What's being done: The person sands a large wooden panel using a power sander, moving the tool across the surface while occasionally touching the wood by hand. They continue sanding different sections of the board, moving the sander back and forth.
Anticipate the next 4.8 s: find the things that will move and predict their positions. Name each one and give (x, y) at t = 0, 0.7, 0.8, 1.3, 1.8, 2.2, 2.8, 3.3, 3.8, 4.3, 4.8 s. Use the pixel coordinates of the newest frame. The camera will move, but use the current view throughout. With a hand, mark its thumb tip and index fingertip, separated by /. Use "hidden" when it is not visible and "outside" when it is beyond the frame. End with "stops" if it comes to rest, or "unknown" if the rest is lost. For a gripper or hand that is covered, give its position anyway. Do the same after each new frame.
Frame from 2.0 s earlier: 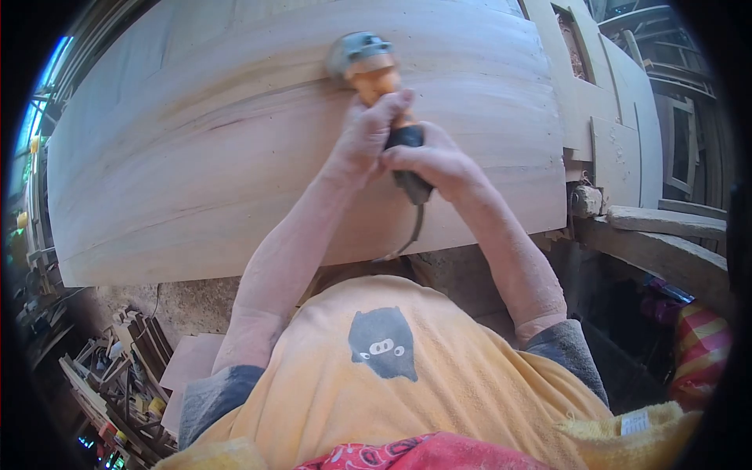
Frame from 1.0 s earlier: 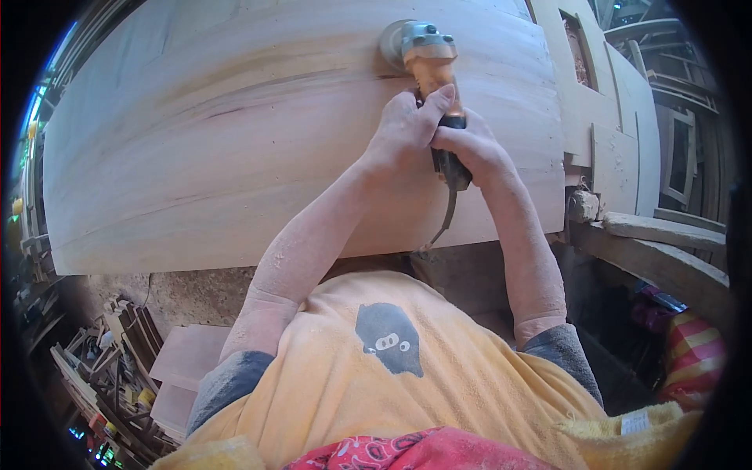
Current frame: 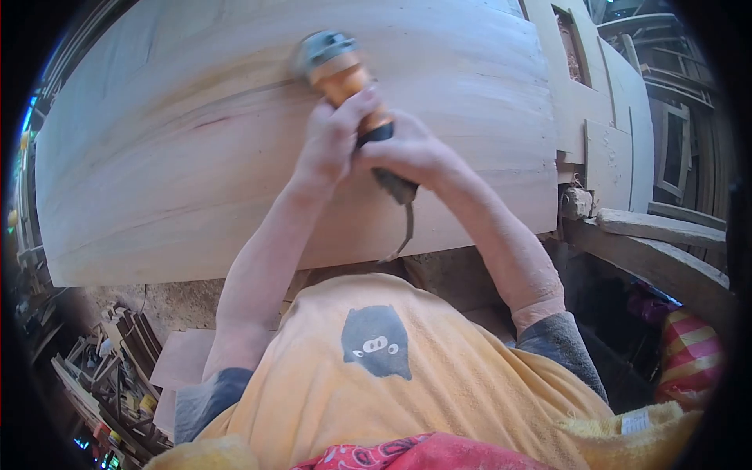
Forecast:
orange and black power sander: (358, 106) (426, 134) (425, 133) (349, 103) (547, 115) (448, 32) (95, 122) (79, 164) (346, 36) (551, 83) (361, 42)
left hand: (369, 89)/(373, 87) (447, 125)/(443, 126) (446, 123)/(443, 126) (363, 86)/(361, 90) (569, 123)/(559, 124) (473, 28)/(464, 29) (98, 101)/(104, 99) (76, 149)/(81, 147) (366, 16)/(362, 22) (571, 85)/(563, 84) (386, 32)/(381, 38)
right hand: (362, 155)/(360, 141) (428, 187)/(425, 170) (425, 186)/(423, 171) (360, 155)/(360, 149) (537, 142)/(531, 140) (445, 62)/(442, 63) (89, 146)/(99, 138) (80, 185)/(91, 177) (327, 68)/(333, 71) (543, 100)/(536, 100) (359, 83)/(362, 82)

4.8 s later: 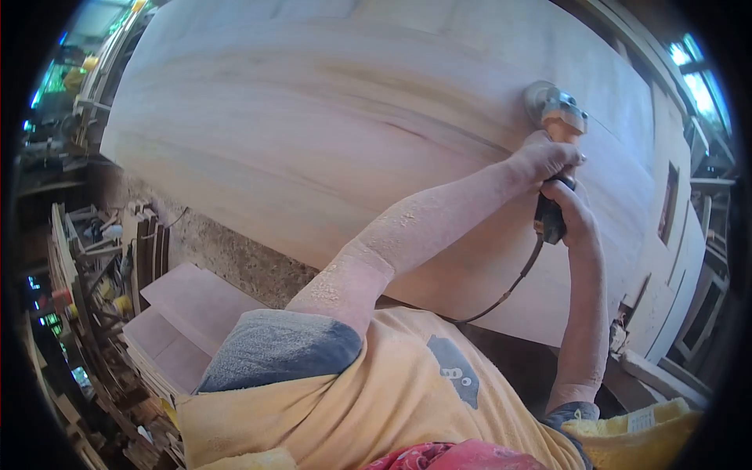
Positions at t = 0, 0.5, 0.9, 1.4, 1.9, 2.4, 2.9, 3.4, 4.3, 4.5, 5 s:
orange and black power sander: (559, 150) (255, 66) (196, 91) (372, 111) (581, 214) (539, 212) (233, 99) (307, 126) (634, 291) (617, 281) (324, 138)
left hand: (580, 156)/(572, 155) (268, 46)/(271, 49) (198, 73)/(205, 76) (393, 92)/(390, 97) (604, 224)/(596, 213) (559, 233)/(542, 213) (238, 76)/(246, 78) (316, 106)/(322, 110) (645, 304)/(638, 298) (629, 295)/(619, 284) (343, 121)/(343, 122)
right hand: (546, 187)/(541, 182) (244, 88)/(259, 92) (192, 116)/(204, 114) (357, 154)/(370, 150) (577, 247)/(576, 240) (528, 249)/(528, 242) (221, 127)/(238, 123) (291, 173)/(302, 165) (618, 307)/(615, 300) (597, 305)/(594, 293) (307, 185)/(323, 182)

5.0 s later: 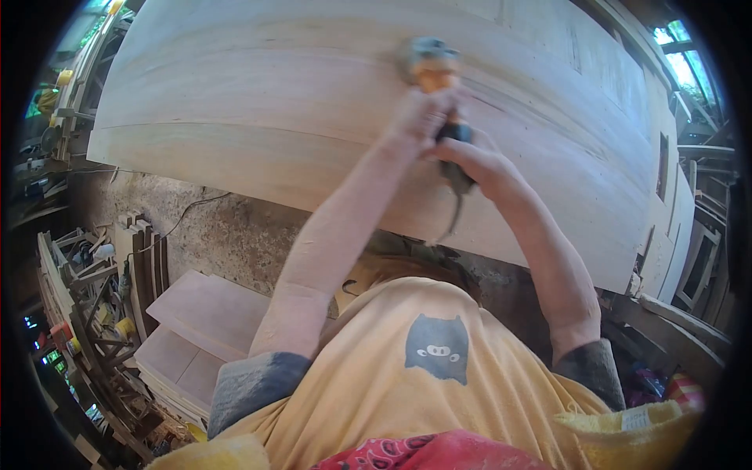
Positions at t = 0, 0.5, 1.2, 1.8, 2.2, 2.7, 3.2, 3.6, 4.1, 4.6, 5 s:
orange and black power sander: (444, 106) (325, 99) (447, 108) (427, 79) (397, 75) (575, 168) (589, 181) (450, 118) (437, 118) (423, 97) (464, 97)
left hand: (464, 91)/(456, 93) (331, 73)/(331, 78) (469, 91)/(457, 93) (446, 68)/(439, 67) (415, 62)/(408, 64) (595, 175)/(586, 164) (489, 108)/(477, 71) (430, 126)/(420, 128) (461, 117)/(458, 117) (451, 86)/(443, 90) (490, 89)/(484, 90)
right hand: (436, 150)/(438, 148) (323, 139)/(334, 141) (443, 152)/(448, 151) (413, 119)/(422, 123) (385, 117)/(392, 118) (565, 188)/(559, 183) (581, 199)/(574, 192) (441, 151)/(440, 141) (421, 148)/(422, 140) (407, 126)/(411, 116) (450, 114)/(450, 117)

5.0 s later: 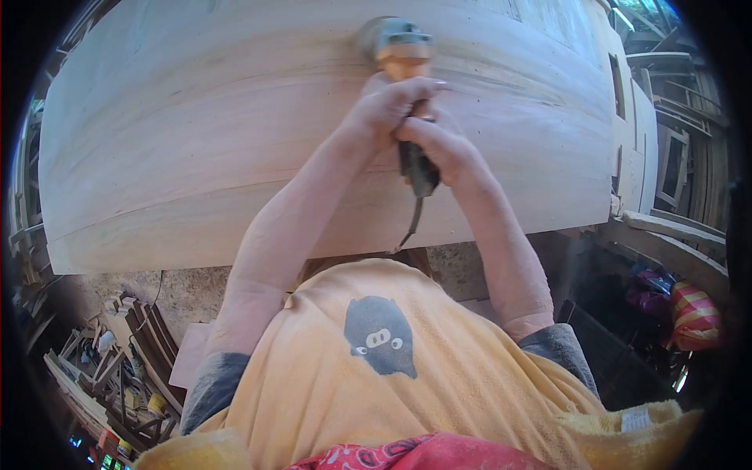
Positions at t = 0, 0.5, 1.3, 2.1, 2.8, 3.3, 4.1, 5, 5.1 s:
orange and black power sander: (409, 100) (488, 120) (513, 109) (512, 141) (168, 139) (158, 143) (222, 130) (145, 142) (156, 138)
left hand: (438, 86)/(429, 85) (515, 113)/(504, 117) (436, 112)/(421, 76) (516, 159)/(499, 153) (168, 114)/(177, 117) (157, 122)/(169, 122) (141, 145)/(128, 130) (153, 130)/(154, 126) (155, 125)/(155, 120)
right hand: (398, 126)/(398, 124) (477, 150)/(472, 144) (504, 131)/(502, 129) (504, 173)/(497, 161) (168, 170)/(181, 161) (158, 176)/(165, 169) (223, 174)/(241, 159) (158, 202)/(167, 186) (172, 192)/(181, 175)

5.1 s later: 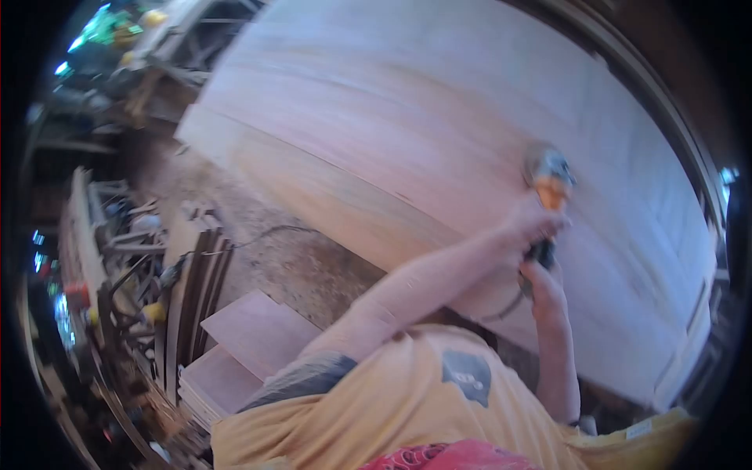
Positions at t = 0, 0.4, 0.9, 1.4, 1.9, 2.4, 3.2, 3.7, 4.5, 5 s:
orange and black power sander: (545, 214) (430, 133) (547, 213) (632, 312) (459, 146) (392, 138) (590, 250) (485, 161) (365, 111) (290, 88)
left hand: (570, 218)/(562, 207) (440, 118)/(444, 122) (566, 210)/(555, 208) (639, 320)/(634, 311) (473, 134)/(470, 135) (404, 117)/(402, 123) (462, 148)/(454, 123) (327, 80)/(314, 63) (357, 111)/(360, 119) (299, 79)/(305, 84)
right hand: (525, 263)/(529, 253) (422, 179)/(425, 175) (525, 259)/(525, 252) (610, 338)/(608, 335) (458, 195)/(460, 192) (391, 183)/(400, 185) (569, 281)/(569, 278) (468, 201)/(476, 199) (346, 145)/(360, 145) (275, 120)/(288, 116)

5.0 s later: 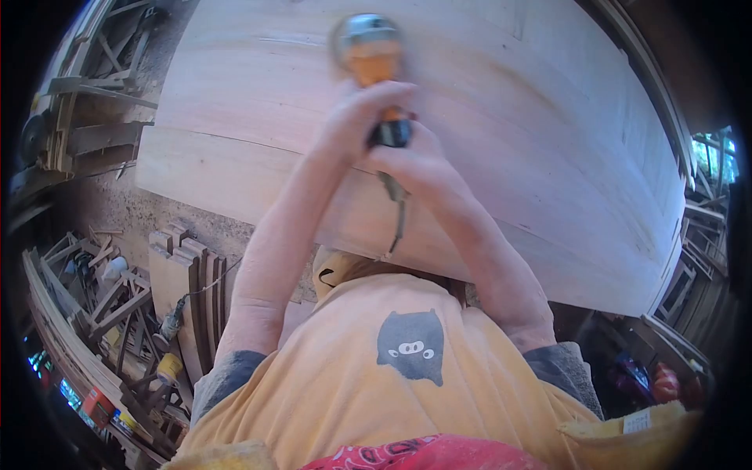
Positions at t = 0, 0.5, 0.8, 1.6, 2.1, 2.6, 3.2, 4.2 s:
orange and black power sander: (382, 96) (399, 92) (228, 55) (399, 109) (296, 97) (364, 94) (271, 52) (526, 170)
left hand: (407, 86)/(401, 90) (429, 86)/(421, 84) (240, 31)/(239, 37) (430, 109)/(421, 103) (314, 74)/(311, 80) (393, 78)/(384, 83) (292, 30)/(290, 36) (550, 173)/(539, 169)
right hand: (374, 156)/(377, 140) (381, 143)/(383, 132) (227, 96)/(241, 94) (379, 160)/(384, 150) (297, 155)/(308, 148) (354, 147)/(358, 141) (262, 100)/(272, 92) (502, 207)/(501, 196)

